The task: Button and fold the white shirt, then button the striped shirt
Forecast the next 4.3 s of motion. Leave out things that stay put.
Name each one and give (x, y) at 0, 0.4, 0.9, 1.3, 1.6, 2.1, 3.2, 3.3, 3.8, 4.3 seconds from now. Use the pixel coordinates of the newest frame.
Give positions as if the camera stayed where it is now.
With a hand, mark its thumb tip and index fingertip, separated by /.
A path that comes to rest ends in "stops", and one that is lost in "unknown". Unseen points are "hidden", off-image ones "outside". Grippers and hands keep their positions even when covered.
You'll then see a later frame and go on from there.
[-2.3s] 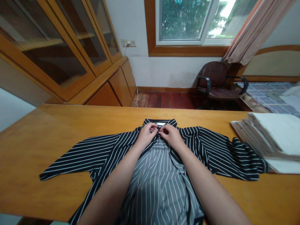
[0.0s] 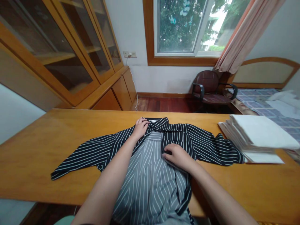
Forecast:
left hand: (146, 124)/(149, 124) (144, 126)/(150, 124) (145, 127)/(150, 123) (140, 125)/(144, 124) (144, 133)/(146, 133) (152, 147)/(156, 147) (149, 136)/(150, 137) (148, 135)/(149, 136) (149, 136)/(149, 137) (150, 139)/(151, 139)
right hand: (164, 155)/(164, 156) (162, 195)/(159, 192) (159, 153)/(158, 157) (154, 136)/(153, 136) (156, 136)/(153, 135) (156, 136)/(153, 136) (152, 139)/(153, 137) (151, 142)/(151, 138) (150, 142)/(155, 142) (156, 138)/(155, 137)

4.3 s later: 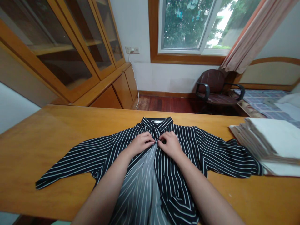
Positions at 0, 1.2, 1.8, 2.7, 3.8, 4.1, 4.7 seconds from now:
left hand: (154, 142)/(155, 143) (154, 140)/(155, 140) (155, 140)/(155, 141) (158, 138)/(158, 138) stops
right hand: (160, 141)/(160, 140) (159, 138)/(158, 138) (159, 138)/(157, 138) (162, 135)/(160, 135) stops

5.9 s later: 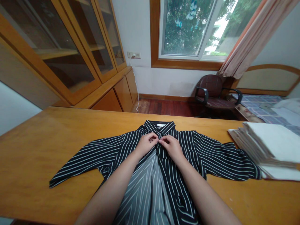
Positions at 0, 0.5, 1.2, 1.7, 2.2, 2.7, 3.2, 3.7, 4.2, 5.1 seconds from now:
left hand: (158, 140)/(158, 140) (157, 139)/(158, 138) (157, 140)/(158, 133) (158, 140)/(159, 134) (157, 140)/(158, 135) (157, 140)/(157, 135) (158, 140)/(157, 139) (157, 140)/(157, 142) stops

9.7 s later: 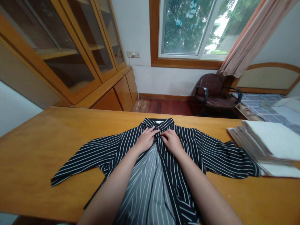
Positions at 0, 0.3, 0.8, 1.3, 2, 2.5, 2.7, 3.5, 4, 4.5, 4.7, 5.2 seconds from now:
left hand: (152, 137)/(160, 131) (154, 135)/(161, 130) (150, 133)/(157, 126) (148, 147)/(148, 145) (150, 147)/(150, 147) (159, 153)/(160, 150) (158, 152)/(160, 149) (158, 146)/(159, 147) (159, 147)/(161, 147) (159, 148)/(161, 149) (157, 147)/(159, 148) (159, 152)/(161, 149)
right hand: (163, 137)/(160, 136) (163, 132)/(161, 133) (160, 149)/(163, 148) (163, 149)/(163, 151) (166, 146)/(166, 148) (168, 143)/(166, 147) (167, 143)/(166, 146) (168, 143)/(166, 147) (166, 145)/(164, 145) (164, 148)/(161, 147) (163, 148)/(160, 147) (166, 149)/(162, 148)

